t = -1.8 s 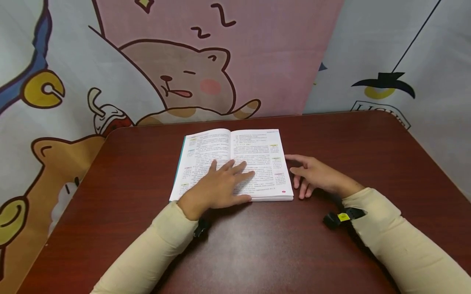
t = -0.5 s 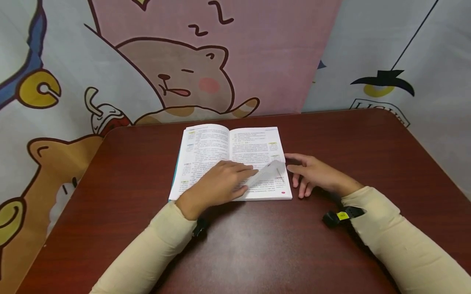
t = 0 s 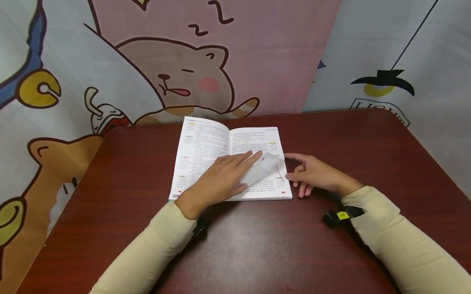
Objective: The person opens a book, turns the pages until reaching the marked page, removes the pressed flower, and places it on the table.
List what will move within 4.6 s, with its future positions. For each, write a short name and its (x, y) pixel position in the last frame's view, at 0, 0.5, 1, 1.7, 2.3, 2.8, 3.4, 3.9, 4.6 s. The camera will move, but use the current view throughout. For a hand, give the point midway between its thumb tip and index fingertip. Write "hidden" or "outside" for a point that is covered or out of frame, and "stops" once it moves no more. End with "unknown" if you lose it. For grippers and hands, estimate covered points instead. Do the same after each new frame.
left hand: (259, 171) (259, 174) (256, 177) (252, 180) (251, 177) (247, 172) (245, 169) stops

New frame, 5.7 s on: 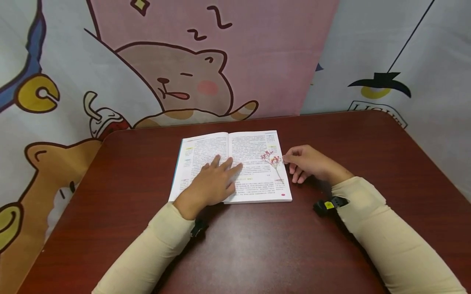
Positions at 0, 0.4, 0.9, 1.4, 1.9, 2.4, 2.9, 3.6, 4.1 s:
pressed pink flower sprig: (274, 164) (274, 164) (273, 163) (274, 163) (274, 162) (277, 161) (279, 160) (296, 158) (296, 162)
right hand: (289, 161) (288, 162) (285, 161) (285, 162) (286, 162) (286, 162) (289, 160) (304, 154) (306, 158)

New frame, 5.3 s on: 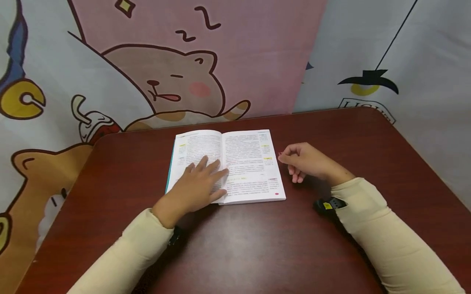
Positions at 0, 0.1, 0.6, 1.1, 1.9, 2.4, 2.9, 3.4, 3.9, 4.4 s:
paperback book with teal and white cover: (224, 167) (224, 167) (224, 167) (223, 167) (224, 166) (223, 166) (223, 165) (234, 165) (244, 163) (249, 160)
left hand: (233, 182) (231, 185) (219, 192) (202, 192) (191, 180) (191, 173) (206, 170) (232, 172) (260, 164) (275, 169)
right hand: (287, 161) (285, 164) (283, 173) (282, 175) (281, 178) (281, 176) (285, 172) (289, 162) (292, 157) (298, 150)

